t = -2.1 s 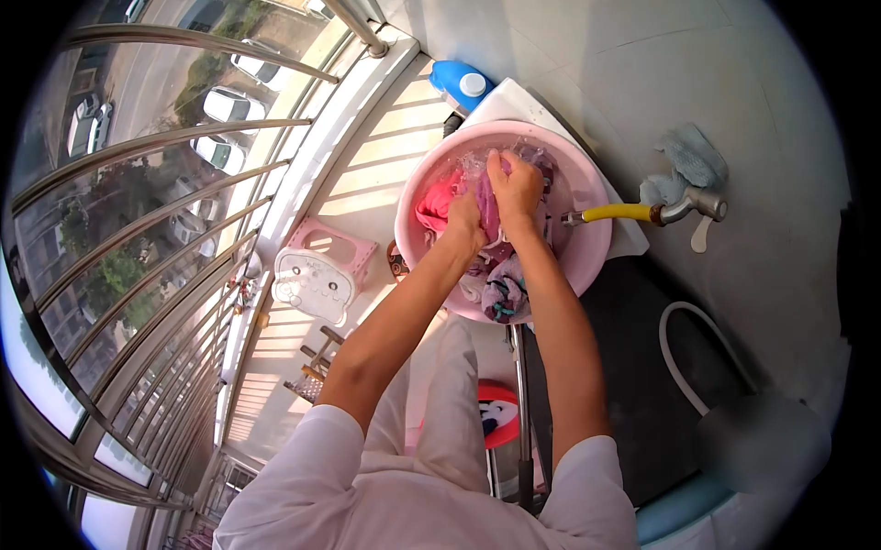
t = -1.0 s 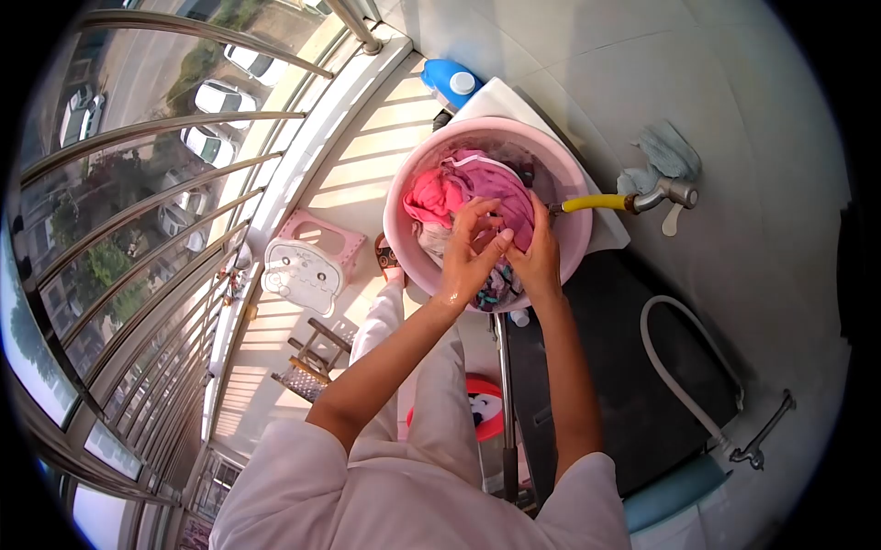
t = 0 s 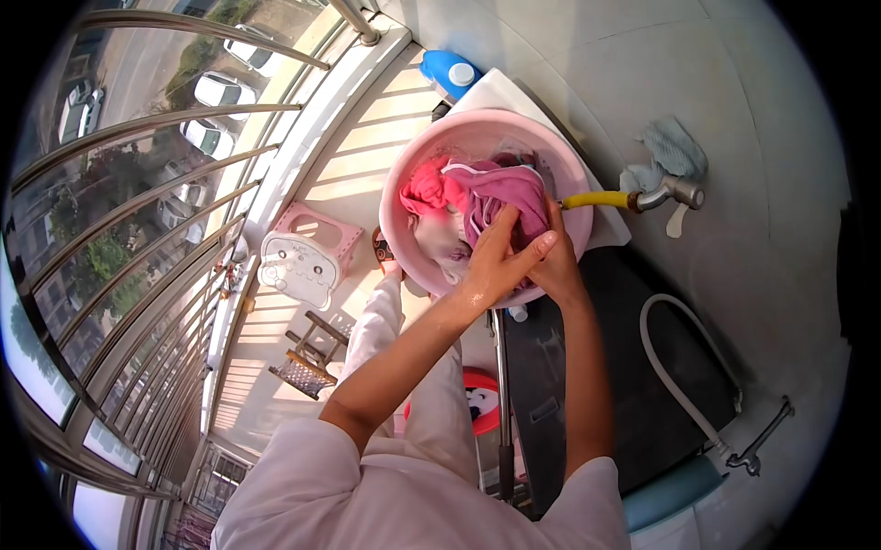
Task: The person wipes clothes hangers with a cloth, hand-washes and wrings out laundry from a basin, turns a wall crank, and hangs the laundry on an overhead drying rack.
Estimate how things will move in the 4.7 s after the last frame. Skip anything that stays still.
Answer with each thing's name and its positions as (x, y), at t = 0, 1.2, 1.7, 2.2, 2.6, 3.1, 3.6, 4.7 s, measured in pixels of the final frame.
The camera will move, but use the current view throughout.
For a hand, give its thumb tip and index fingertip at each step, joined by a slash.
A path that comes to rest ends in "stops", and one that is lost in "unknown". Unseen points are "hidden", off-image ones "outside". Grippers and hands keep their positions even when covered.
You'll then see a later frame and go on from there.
purple towel with white trim: (507, 203) (484, 191) (475, 199) (473, 188) (513, 307) (498, 327) (528, 300) (491, 254)
left hand: (546, 238)/(526, 210) (463, 156)/(443, 148) (466, 172)/(475, 168) (439, 230)/(433, 215) (451, 263)/(477, 265) (454, 224)/(501, 224) (503, 293)/(533, 284) (489, 280)/(489, 253)
right hand: (508, 246)/(536, 187) (496, 177)/(501, 145) (477, 159)/(485, 165) (480, 232)/(494, 180) (552, 372)/(595, 289) (510, 431)/(532, 408) (567, 261)/(546, 243) (500, 209)/(502, 185)

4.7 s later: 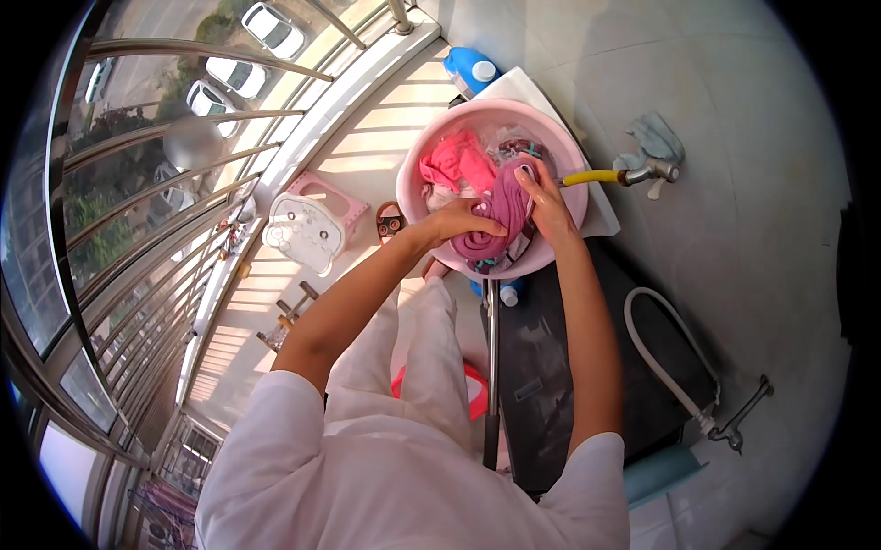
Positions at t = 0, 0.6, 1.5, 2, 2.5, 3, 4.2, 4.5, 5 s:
purple towel with white trim: (501, 213) (520, 257) (506, 234) (520, 256) (538, 252) (537, 267) (556, 339) (536, 324) (502, 276)
left hand: (499, 232)/(497, 217) (468, 216)/(508, 224) (465, 200)/(471, 196) (502, 205)/(527, 208) (485, 250)/(493, 239) (555, 363)/(570, 333) (463, 246)/(540, 238) (506, 314)/(525, 250) (483, 294)/(512, 298)
right hand: (514, 173)/(515, 159) (528, 263)/(549, 236) (544, 249)/(553, 229) (510, 331)/(545, 292) (558, 304)/(607, 246) (593, 344)/(627, 283) (580, 376)/(610, 347) (572, 336)/(600, 318) (548, 280)/(515, 258)

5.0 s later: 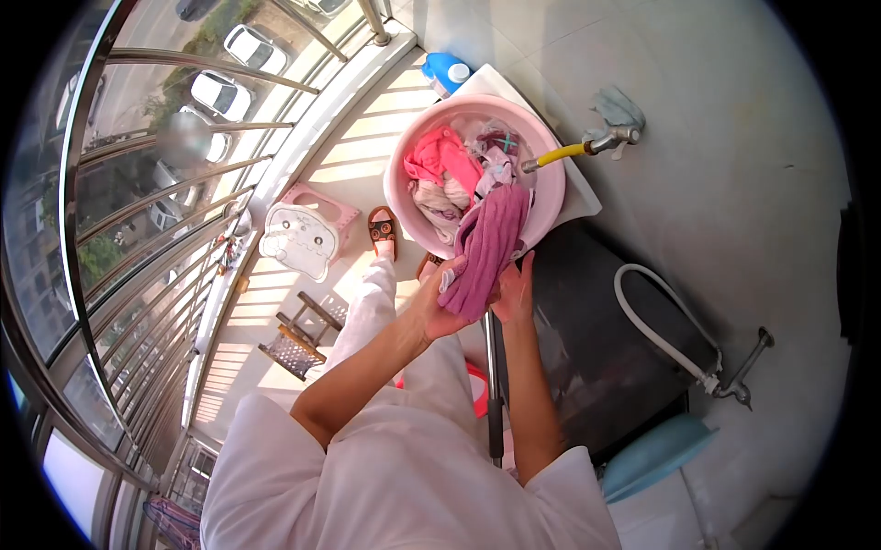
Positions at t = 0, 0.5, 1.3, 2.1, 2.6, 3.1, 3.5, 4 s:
purple towel with white trim: (486, 249) (485, 252) (471, 243) (518, 217) (509, 226) (505, 233) (509, 185) (469, 279)
left hand: (466, 260)/(495, 263) (452, 286)/(491, 282) (459, 187)/(477, 208) (525, 208)/(519, 184) (543, 307)/(550, 299) (530, 301)/(535, 294) (502, 212)/(503, 179) (495, 212)/(504, 255)
right hand: (532, 254)/(499, 237) (500, 194)/(487, 178) (464, 242)/(471, 228) (566, 206)/(553, 211) (500, 176)/(510, 197) (471, 200)/(484, 211) (524, 143)/(527, 157) (437, 353)/(439, 344)

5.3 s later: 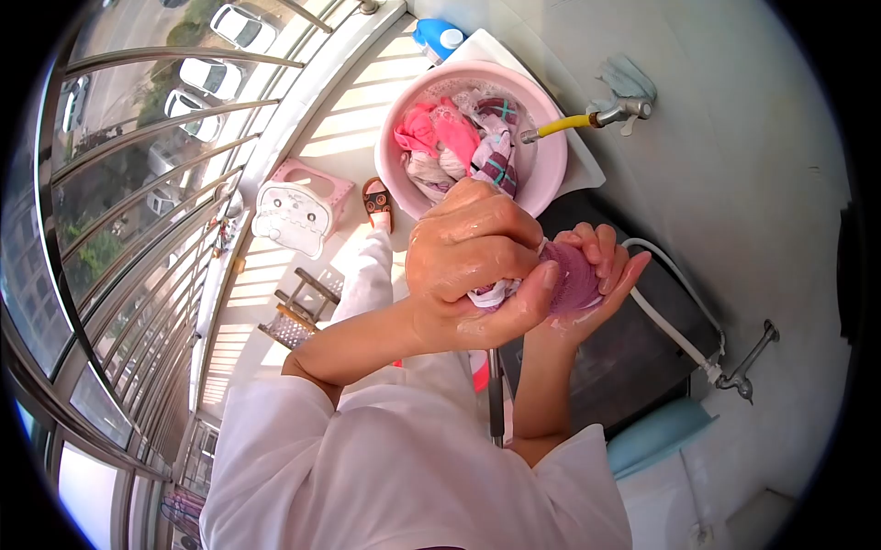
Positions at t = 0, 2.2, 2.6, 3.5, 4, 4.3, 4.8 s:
purple towel with white trim: (556, 278) (422, 157) (438, 295) (326, 523) (277, 543) (275, 524) outside
left hand: (544, 272)/(528, 273) (375, 146)/(382, 149) (396, 299)/(405, 302) (319, 509)/(303, 500) (267, 534)/(259, 534) (275, 521)/(262, 511) (273, 535)/(269, 533)
right hand: (649, 256)/(606, 287) (495, 155)/(495, 146) (481, 290)/(465, 261) outside/(354, 545) outside (279, 543)/(274, 542) outside

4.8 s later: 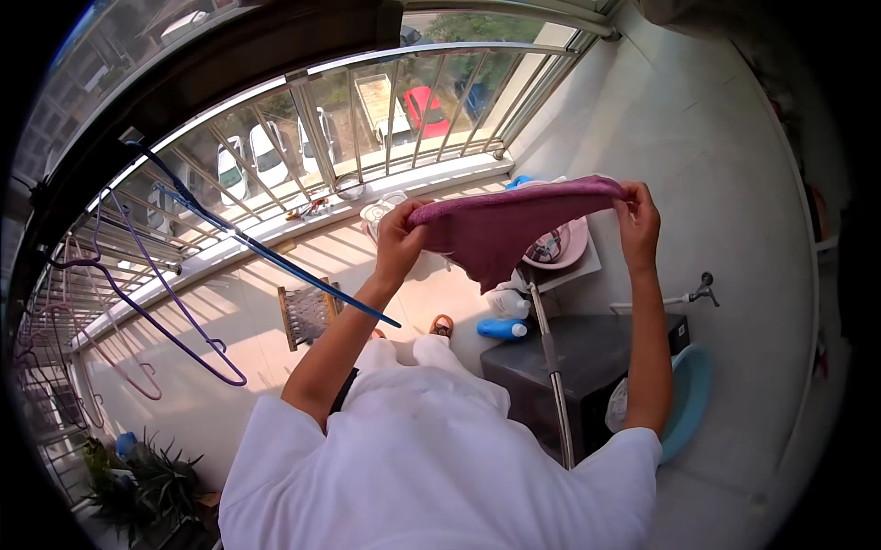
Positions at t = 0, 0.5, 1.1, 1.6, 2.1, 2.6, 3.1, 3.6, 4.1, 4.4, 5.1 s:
purple towel with white trim: (507, 227) (501, 266) (520, 206) (507, 205) (459, 256) (471, 287) (486, 195) (422, 168) (291, 201) (246, 231) (283, 286)
blue clothes hanger: (262, 247) (262, 247) (262, 247) (262, 247) (262, 247) (262, 247) (262, 247) (262, 247) (223, 258) (206, 264) (253, 250)
left hand: (429, 223)/(426, 218) (460, 226)/(457, 221) (500, 254)/(501, 235) (397, 234)/(398, 230) (357, 262)/(352, 264) (354, 303)/(349, 307) (377, 287)/(375, 283) (249, 319)/(261, 297) (261, 312)/(255, 270) (245, 326)/(242, 287) (211, 332)/(228, 309)
right hand: (618, 196)/(623, 196) (570, 255)/(576, 244) (544, 182)/(536, 178) (639, 126)/(629, 122) (565, 180)/(560, 180) (544, 216)/(544, 214) (590, 188)/(581, 178) (434, 191)/(416, 189) (257, 250)/(253, 251) (212, 263)/(213, 257) (275, 208)/(269, 186)

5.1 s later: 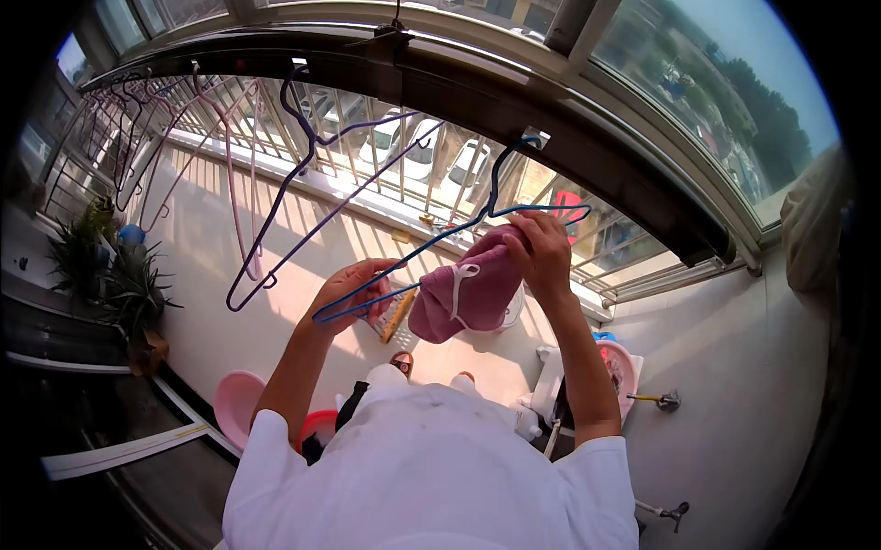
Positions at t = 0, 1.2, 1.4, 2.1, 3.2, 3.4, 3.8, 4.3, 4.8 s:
purple towel with white trim: (465, 291) (502, 315) (510, 304) (489, 286) (443, 246) (448, 249) (452, 262) (467, 246) (454, 249)
blue clothes hanger: (461, 245) (495, 208) (495, 218) (477, 194) stops
left hand: (372, 266)/(397, 264) (362, 270)/(356, 271) (361, 280)/(359, 280) (388, 271)/(386, 277) (379, 283)/(371, 278) (362, 285)/(361, 277) (365, 281)/(359, 271) (399, 293)/(394, 282) (391, 292)/(383, 277)
right hand: (507, 236)/(515, 217) (605, 245)/(604, 244) (611, 245)/(611, 243) (578, 223)/(572, 221) (538, 230)/(533, 225) (540, 231)/(539, 218) (542, 236)/(537, 231) (534, 258)/(530, 251) (524, 263)/(520, 259)

